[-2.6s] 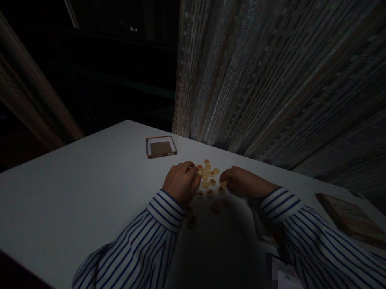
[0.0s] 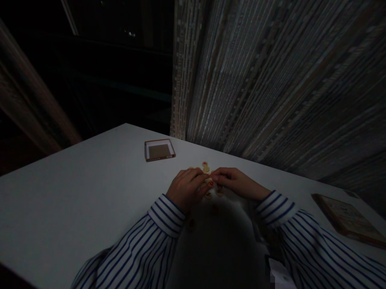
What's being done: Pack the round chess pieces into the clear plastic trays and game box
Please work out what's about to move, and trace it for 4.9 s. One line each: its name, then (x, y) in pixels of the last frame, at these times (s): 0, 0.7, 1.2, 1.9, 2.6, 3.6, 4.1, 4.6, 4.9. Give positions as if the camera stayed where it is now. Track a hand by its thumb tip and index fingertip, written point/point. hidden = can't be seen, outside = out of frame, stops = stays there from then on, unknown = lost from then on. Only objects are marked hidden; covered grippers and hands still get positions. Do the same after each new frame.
round wooden chess piece with red character: (209, 181) (210, 182) (220, 179) (221, 178) (218, 182) stops
left hand: (209, 186)/(209, 178) (210, 185)/(207, 179) (208, 188)/(205, 177) (205, 184)/(202, 175) (202, 180)/(199, 172) (194, 180)/(194, 171) stops
right hand: (212, 179)/(210, 182) (213, 189)/(208, 180) (220, 183)/(219, 179) (222, 181)/(215, 177) (218, 184)/(216, 180) (219, 174)/(215, 168) stops

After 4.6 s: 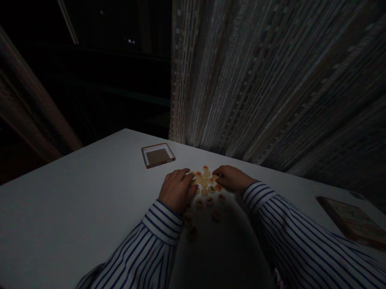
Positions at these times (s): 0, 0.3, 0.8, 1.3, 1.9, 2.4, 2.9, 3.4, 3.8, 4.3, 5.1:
round wooden chess piece with red character: (215, 177) (217, 175) (215, 171) (215, 168) (217, 169) (214, 171) (203, 177) (202, 178) (202, 178) (204, 175) (219, 174)
left hand: (195, 185)/(194, 176) (195, 185)/(194, 176) (195, 185)/(195, 176) (195, 186)/(195, 176) (195, 185)/(194, 176) (196, 185)/(196, 176) (200, 184)/(199, 175) (199, 183)/(200, 175) (199, 183)/(203, 175) (193, 177)/(196, 171) (184, 184)/(184, 182)
right hand: (218, 180)/(212, 177) (219, 178)/(214, 175) (217, 173)/(212, 171) (215, 170)/(211, 170) (219, 168)/(213, 171) (215, 169)/(211, 173) (205, 174)/(200, 179) (205, 180)/(200, 177) (205, 184)/(201, 176) (207, 181)/(202, 173) (217, 175)/(218, 175)

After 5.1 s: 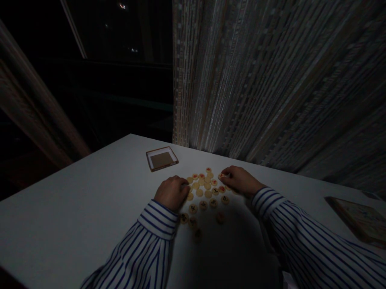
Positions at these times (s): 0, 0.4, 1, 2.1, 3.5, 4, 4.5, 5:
round wooden chess piece with red character: hidden hidden hidden (183, 177) (187, 175) stops
left hand: (188, 187)/(188, 185) (192, 188)/(190, 187) (189, 185)/(186, 186) (185, 177)/(184, 174) (185, 174)/(187, 170) (189, 176)/(190, 173) (190, 178)/(192, 172) (195, 181)/(189, 175)
right hand: (221, 177)/(221, 177) (222, 179)/(221, 178) (223, 175)/(221, 170) (212, 181)/(207, 175) (213, 178)/(205, 174) (224, 173)/(214, 171) (217, 180)/(208, 178) (213, 183)/(204, 180)

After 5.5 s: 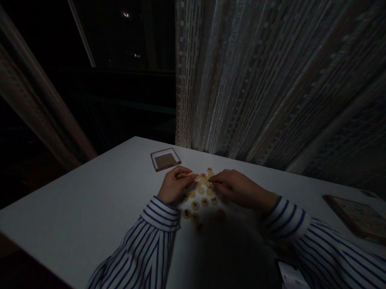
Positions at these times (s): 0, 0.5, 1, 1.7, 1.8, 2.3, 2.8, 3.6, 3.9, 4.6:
round wooden chess piece with red character: (192, 176) (200, 180) (211, 195) (246, 206) (252, 207) (272, 205) (267, 204) (269, 211) (269, 210) (270, 213)
left hand: (198, 176)/(192, 175) (205, 182)/(197, 181) (217, 192)/(207, 191) (252, 202)/(238, 201) (258, 202)/(242, 201) (276, 199)/(263, 199) (277, 206)/(263, 193) (275, 211)/(264, 204) (272, 209)/(264, 204) (277, 213)/(265, 208)
right hand: (215, 185)/(207, 182) (233, 197)/(223, 193) (252, 211)/(239, 205) (287, 217)/(268, 207) (289, 216)/(271, 206) (307, 210)/(286, 202) (294, 207)/(277, 199) (279, 213)/(265, 207) (275, 214)/(263, 208) (272, 219)/(264, 213)

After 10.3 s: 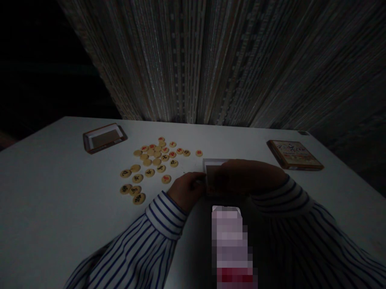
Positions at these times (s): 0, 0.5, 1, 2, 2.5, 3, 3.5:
left hand: (202, 188)/(206, 176) (202, 187)/(205, 176) (202, 187)/(205, 175) (202, 187)/(206, 176) (200, 178)/(202, 174) (198, 170)/(197, 171) (198, 170)/(197, 170)

